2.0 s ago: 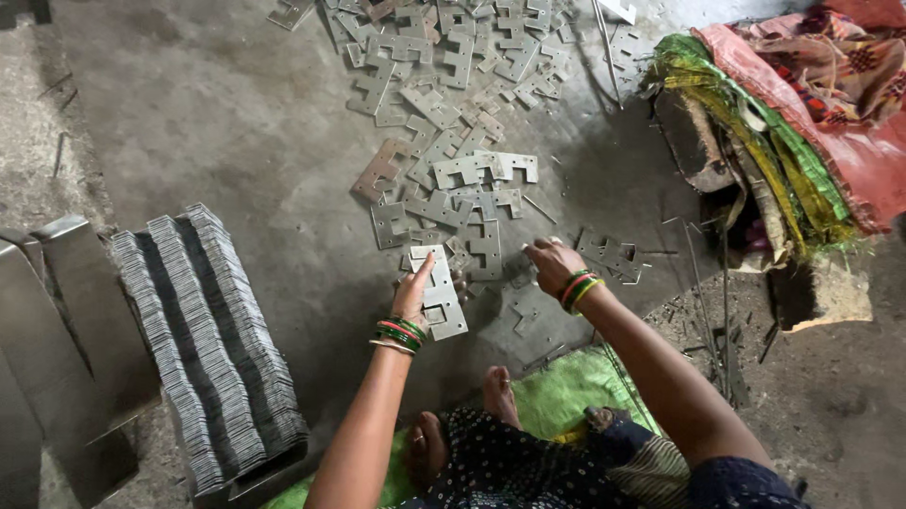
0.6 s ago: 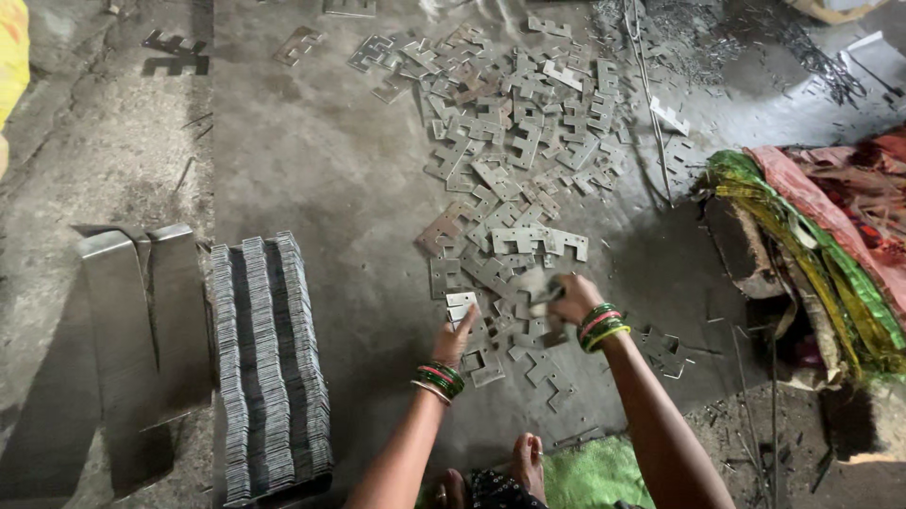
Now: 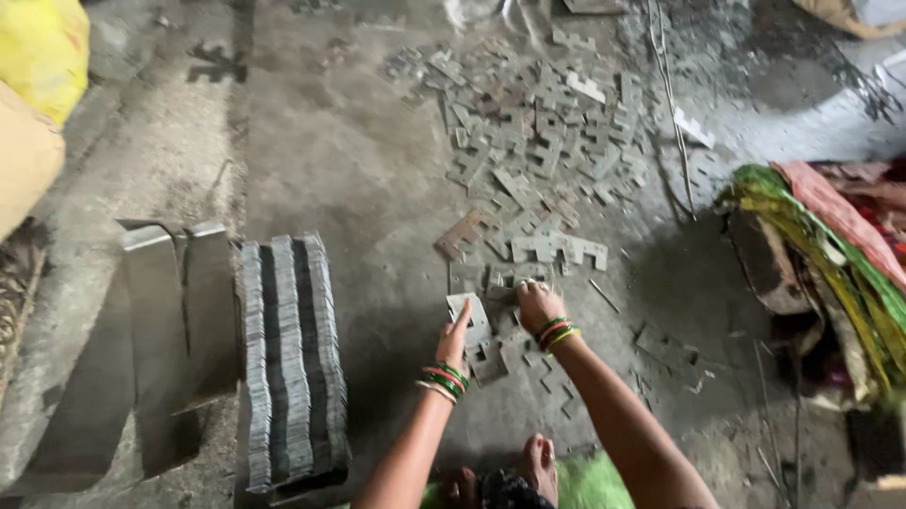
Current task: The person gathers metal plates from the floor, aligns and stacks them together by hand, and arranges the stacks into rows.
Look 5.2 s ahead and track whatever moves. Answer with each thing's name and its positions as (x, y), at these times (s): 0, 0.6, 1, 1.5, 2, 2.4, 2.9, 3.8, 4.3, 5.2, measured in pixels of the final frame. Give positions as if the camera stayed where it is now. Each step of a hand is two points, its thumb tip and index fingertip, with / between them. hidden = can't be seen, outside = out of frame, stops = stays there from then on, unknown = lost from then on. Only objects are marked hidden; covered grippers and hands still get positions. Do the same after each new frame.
stack of E-shaped metal plates: (477, 339) (470, 336) (467, 335) (470, 329) (465, 333) (459, 333) (455, 337) (479, 345) (481, 349) (476, 340)
E-shaped metal plate: (553, 382) (553, 382) (553, 382) (553, 382) (553, 382) (553, 382) (553, 382) (553, 376) (547, 361) (521, 326)
E-shaped metal plate: (515, 279) (518, 279) (537, 303) (521, 308) hidden hidden hidden hidden hidden hidden
left hand: (467, 304)/(469, 312) (457, 304)/(457, 315) (454, 302)/(455, 312) (455, 297)/(462, 298) (440, 293)/(452, 302) (425, 294)/(461, 299) (432, 300)/(444, 310) (467, 307)/(470, 310) (477, 314)/(471, 313) (473, 321)/(479, 320)
right hand: (524, 299)/(525, 291) (527, 312)/(526, 293) (538, 311)/(547, 302) (526, 293)/(533, 291) (508, 350)/(492, 318) (511, 340)/(494, 322) (521, 320)/(515, 303) (559, 376)/(565, 356) (556, 364)/(561, 343) (521, 330)/(519, 305)

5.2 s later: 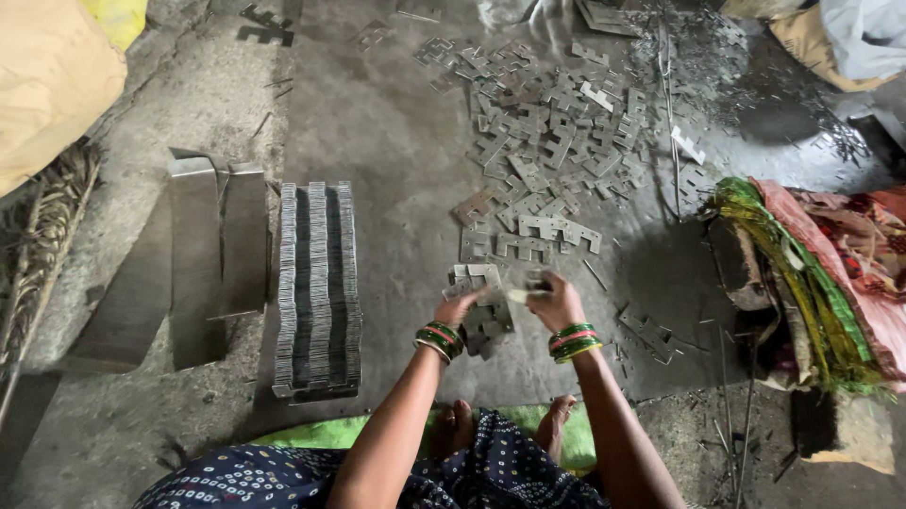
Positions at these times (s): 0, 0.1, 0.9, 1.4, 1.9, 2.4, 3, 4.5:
stack of E-shaped metal plates: (481, 307) (480, 308) (468, 343) (470, 337) (479, 340) (477, 319) (462, 331) (333, 368)
left hand: (481, 288)/(486, 292) (485, 296)/(486, 291) (469, 319)/(446, 330) (445, 303)/(449, 311) (464, 327)/(454, 321) (448, 312)/(451, 301) (449, 322)/(443, 304) (305, 398)/(287, 371)
right hand: (524, 300)/(525, 280) (527, 303)/(534, 282) (480, 354)/(487, 326) (485, 356)/(498, 316) (483, 358)/(502, 319) (495, 334)/(502, 312) (479, 344)/(472, 318) (359, 374)/(348, 350)

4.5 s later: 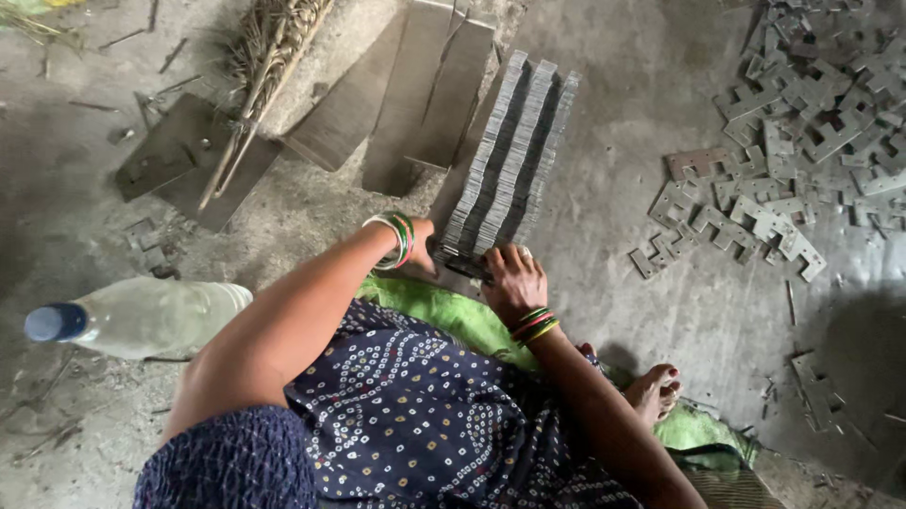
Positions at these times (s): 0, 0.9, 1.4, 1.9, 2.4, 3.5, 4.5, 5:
single notched metal plate: hidden (506, 227) (524, 218) (512, 229) (508, 240) (475, 259) (478, 245) (484, 241)
left hand: (428, 273)/(422, 242) (443, 271)/(434, 251) (439, 278)/(432, 254) (451, 273)/(435, 252) (451, 286)/(441, 263) (450, 282)/(440, 265) (426, 261)/(426, 245) (428, 260)/(429, 247)
right hand: (488, 284)/(489, 257) (509, 252)/(516, 252) (527, 242)/(538, 244) (518, 264)/(525, 259) (506, 266)/(514, 264) (499, 287)/(512, 268) (481, 274)/(492, 263) (487, 269)/(493, 259)

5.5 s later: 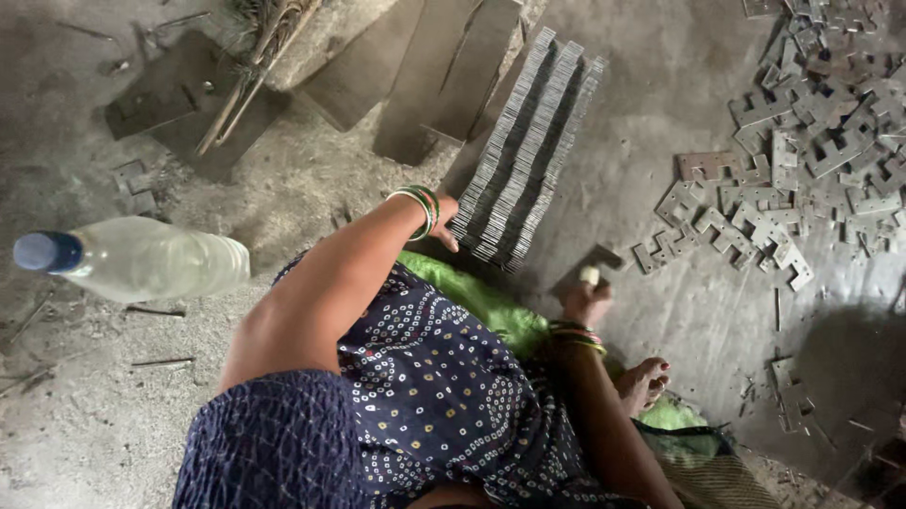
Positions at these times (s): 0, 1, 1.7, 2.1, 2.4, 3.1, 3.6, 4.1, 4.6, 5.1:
long metal strip with bent end: (422, 71) (422, 71) (422, 71) (422, 71) (422, 71) (422, 71) (449, 76) (473, 59) (561, 111) (554, 163)
single notched metal plate: (602, 264) (557, 219) (547, 210) (515, 206) (513, 213) (644, 297) (650, 322) (655, 317) (652, 327) (663, 313)
left hand: (452, 254)/(442, 221) (455, 252)/(442, 212) (468, 234)/(448, 208) (474, 220)/(454, 203) (474, 221)/(457, 192) (464, 196)/(450, 165) (399, 181)/(403, 174) (476, 125)/(478, 79) (503, 212)/(508, 202) (496, 259)/(495, 256)
right hand: (590, 272)/(586, 272) (543, 246)/(555, 245) (539, 235)/(551, 235) (508, 230)/(520, 231) (504, 239)/(520, 241) (627, 307)/(636, 306) (621, 307)/(643, 304) (608, 301)/(631, 306) (612, 304)/(635, 304) (620, 301)/(635, 300)

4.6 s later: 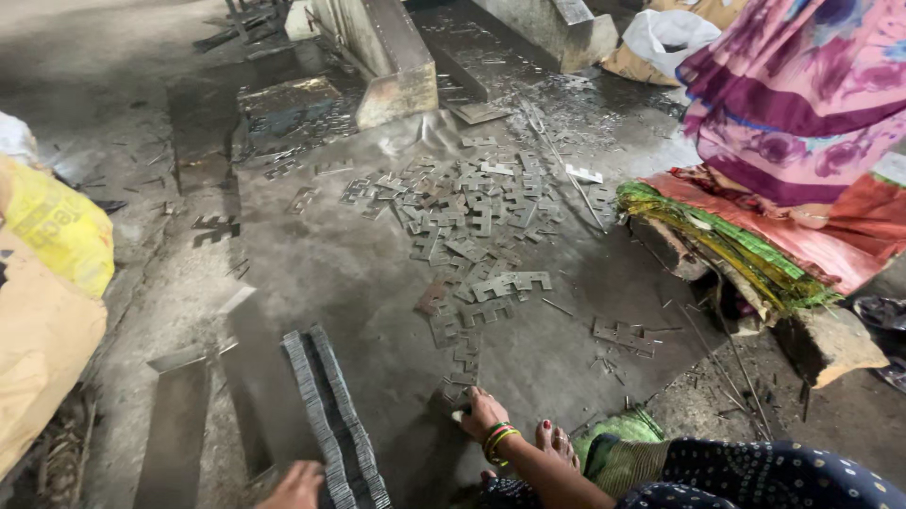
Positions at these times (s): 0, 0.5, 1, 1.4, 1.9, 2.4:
long metal strip with bent end: (269, 389) (316, 403) (311, 399) (312, 390) stops
single notched metal plate: (453, 404) (449, 390) (456, 399) (469, 387) (470, 397) (470, 397)
left hand: (322, 465)/(321, 455) (370, 490)/(370, 489) (386, 505)/(380, 465) outside/(418, 469) (480, 475)/(483, 443) (500, 478)/(496, 472)
right hand: (455, 412)/(466, 394) (458, 404)/(465, 391) (467, 394)/(464, 389) (471, 381)/(473, 374) (541, 342)/(542, 337) (586, 341)/(586, 343)

